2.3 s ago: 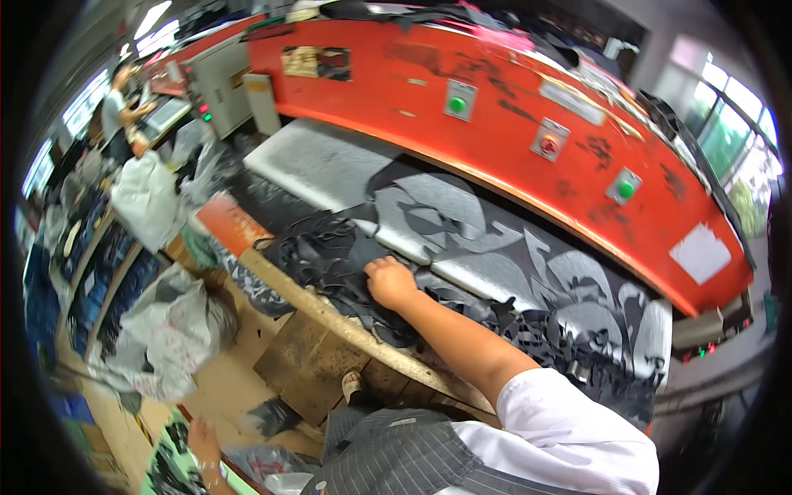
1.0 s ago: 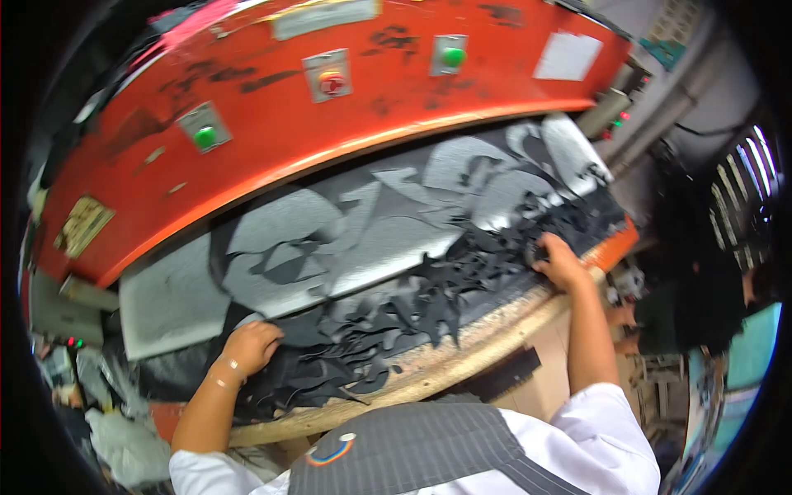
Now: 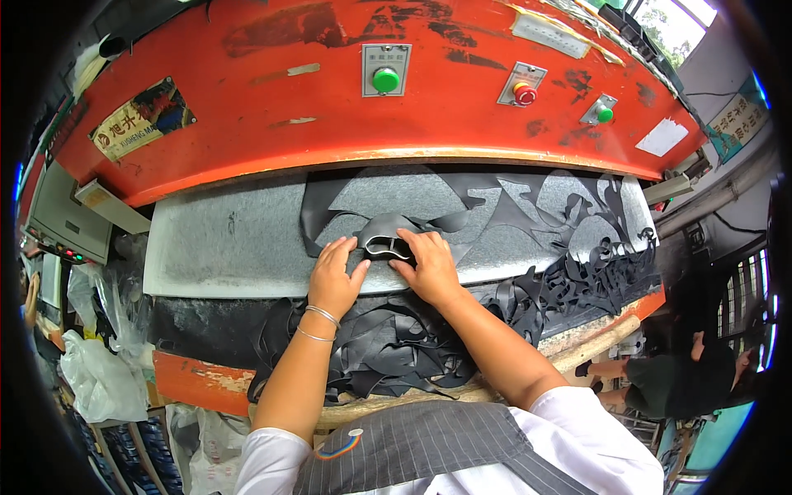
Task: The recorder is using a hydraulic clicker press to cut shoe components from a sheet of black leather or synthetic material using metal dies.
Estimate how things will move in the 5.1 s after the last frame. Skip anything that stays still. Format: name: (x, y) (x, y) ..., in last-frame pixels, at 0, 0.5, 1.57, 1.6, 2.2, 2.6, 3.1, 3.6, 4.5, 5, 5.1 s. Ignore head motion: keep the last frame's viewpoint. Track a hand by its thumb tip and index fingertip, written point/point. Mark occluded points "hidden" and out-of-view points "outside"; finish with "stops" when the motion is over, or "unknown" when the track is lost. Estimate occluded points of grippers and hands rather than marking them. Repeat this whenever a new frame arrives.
small curved metal cutting die: (387, 247) (390, 246) hidden hidden (395, 259) (395, 231) (399, 237) (444, 269) (393, 248) (409, 293) (409, 261)
black leather sheet with cutouts: (495, 229) (497, 228) (450, 289) (450, 291) (509, 241) (509, 241) (509, 241) (509, 241) (509, 241) (473, 233) (491, 227)
sliding press table with grey cutting board: (433, 285) (433, 285) (435, 288) (434, 288) (435, 284) (435, 284) (435, 284) (435, 284) (421, 281) (413, 291) (413, 291)
left hand: (361, 260)/(357, 247) (358, 265)/(361, 250) (397, 418)/(390, 419) (398, 420)/(392, 420) (389, 348)/(389, 330) (355, 269)/(361, 247) (357, 271)/(364, 250) (466, 180)/(457, 186) (385, 411)/(376, 414) (318, 313)/(305, 309) (296, 327)/(286, 325)
right hand: (394, 264)/(401, 233) (395, 265)/(400, 234) (568, 276)/(587, 247) (545, 287)/(562, 255) (397, 261)/(406, 232) (399, 240)/(407, 212) (397, 251)/(402, 218) (663, 157)/(672, 163) (407, 266)/(418, 232) (420, 288)/(406, 264) (416, 266)/(399, 240)

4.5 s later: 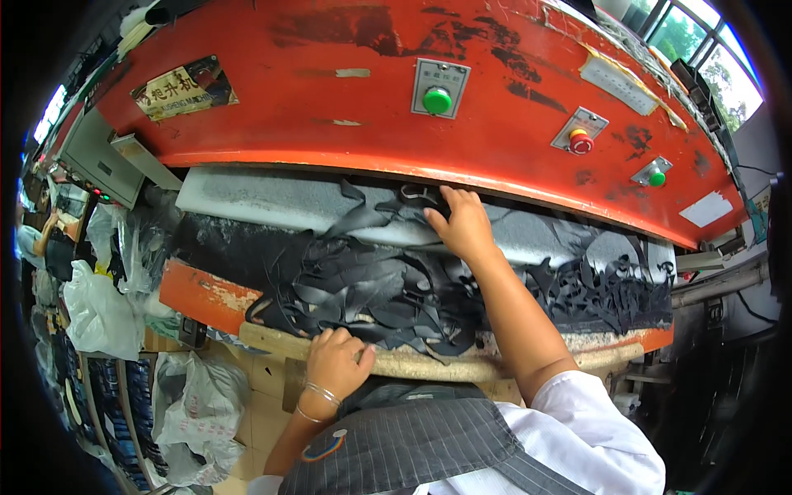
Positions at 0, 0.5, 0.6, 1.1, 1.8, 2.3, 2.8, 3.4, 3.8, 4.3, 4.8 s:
small curved metal cutting die: (420, 194) (425, 242) (432, 214) (360, 176) (350, 184) (350, 184) (350, 184) (349, 197) (369, 152) (370, 147) (390, 132)
black leather sheet with cutouts: (520, 241) (497, 217) (515, 213) (503, 219) (493, 226) stops
sliding press table with grey cutting board: (439, 251) (430, 262) (430, 262) (430, 262) (430, 262) (430, 262) (431, 249) (431, 266) stops
left hand: (370, 348)/(361, 351) (337, 241)/(327, 235) (313, 247)/(304, 246) (348, 197)/(335, 170) (385, 169)/(377, 155) (443, 253)/(414, 265) (384, 364)/(370, 365) (344, 222)/(338, 206) (346, 177)/(343, 163) (348, 174)/(349, 166) (383, 128)/(380, 121)
right hand: (428, 214)/(445, 188) (435, 236)/(428, 209) (436, 214)/(426, 186) (364, 172)/(354, 147) (609, 147)/(616, 140) (686, 216)/(686, 211) (340, 270)/(338, 245) (355, 181)/(343, 172) (377, 152)/(368, 130) (384, 152)/(384, 131) (546, 141)/(567, 124)

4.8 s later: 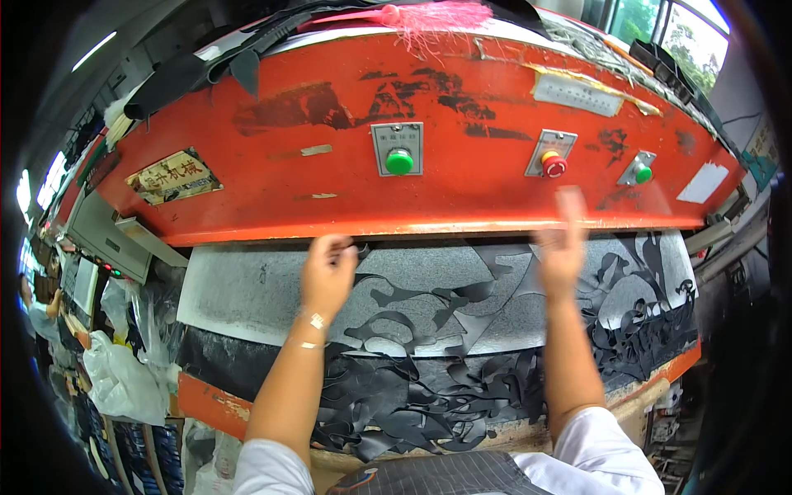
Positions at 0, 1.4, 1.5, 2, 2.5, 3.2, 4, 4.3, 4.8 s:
small curved metal cutting die: (359, 250) (332, 249) (330, 249) (534, 269) (536, 273) hidden hidden (549, 255) (630, 236)
sliding press table with grey cutting board: (445, 350) (457, 331) (471, 335) (471, 335) (471, 335) (471, 335) (484, 298) (470, 307) (470, 330)
left hand: (350, 248)/(346, 238) (380, 447)/(375, 449) (388, 440)/(377, 447) (428, 425)/(424, 430) (429, 410)/(425, 419) (433, 261)/(417, 287) (509, 423)/(505, 424) (517, 418)/(507, 419) (508, 414)/(497, 413)
right hand: (535, 228)/(557, 196) (325, 249)/(321, 233) (339, 250)/(335, 240) (531, 279)/(532, 254) (532, 287)/(537, 259) (659, 229)/(695, 212) (560, 419)/(558, 402) (532, 282)/(538, 253) (617, 251)/(619, 232)

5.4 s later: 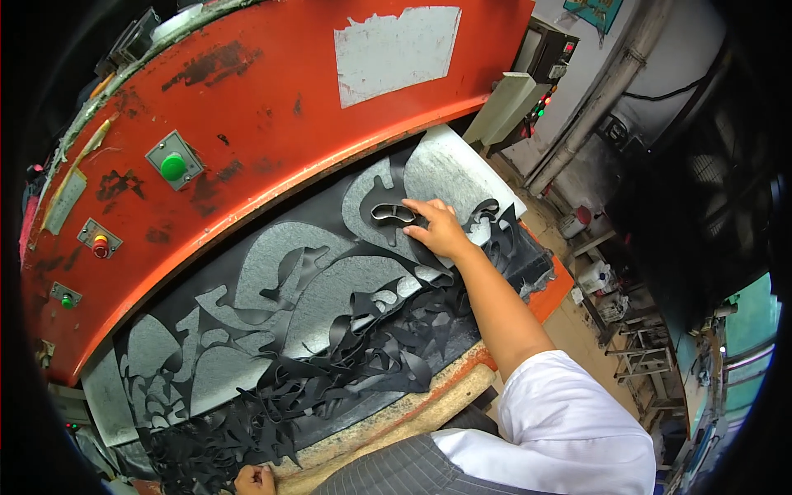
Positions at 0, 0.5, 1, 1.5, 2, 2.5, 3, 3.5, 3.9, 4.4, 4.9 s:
small curved metal cutting die: (394, 215) (399, 219) (403, 249) (403, 249) (403, 249) (403, 249) (403, 249) (407, 215) (385, 200) (392, 234) (398, 237)
sliding press table with grey cutting board: (328, 346) (328, 346) (328, 346) (328, 346) (328, 346) (305, 342) (313, 347) (317, 356) stops
left hand: (267, 468)/(264, 472) (270, 469)/(266, 472) (189, 427)/(193, 430) (144, 410)/(155, 425) (66, 398)/(77, 391) (338, 460)/(334, 461) (344, 456)/(340, 462) (346, 451)/(343, 456) (344, 448)/(339, 452) (152, 375)/(134, 372) (215, 435)/(213, 430)
right hand: (406, 233)/(404, 203) (414, 233)/(410, 206) (402, 258)/(411, 215) (281, 368)/(284, 343) (187, 345)/(191, 316) (406, 444)/(401, 421) (410, 384)/(405, 359) (409, 229)/(411, 204) (390, 216)/(386, 187) (270, 272)/(278, 223) (348, 408)/(348, 385)

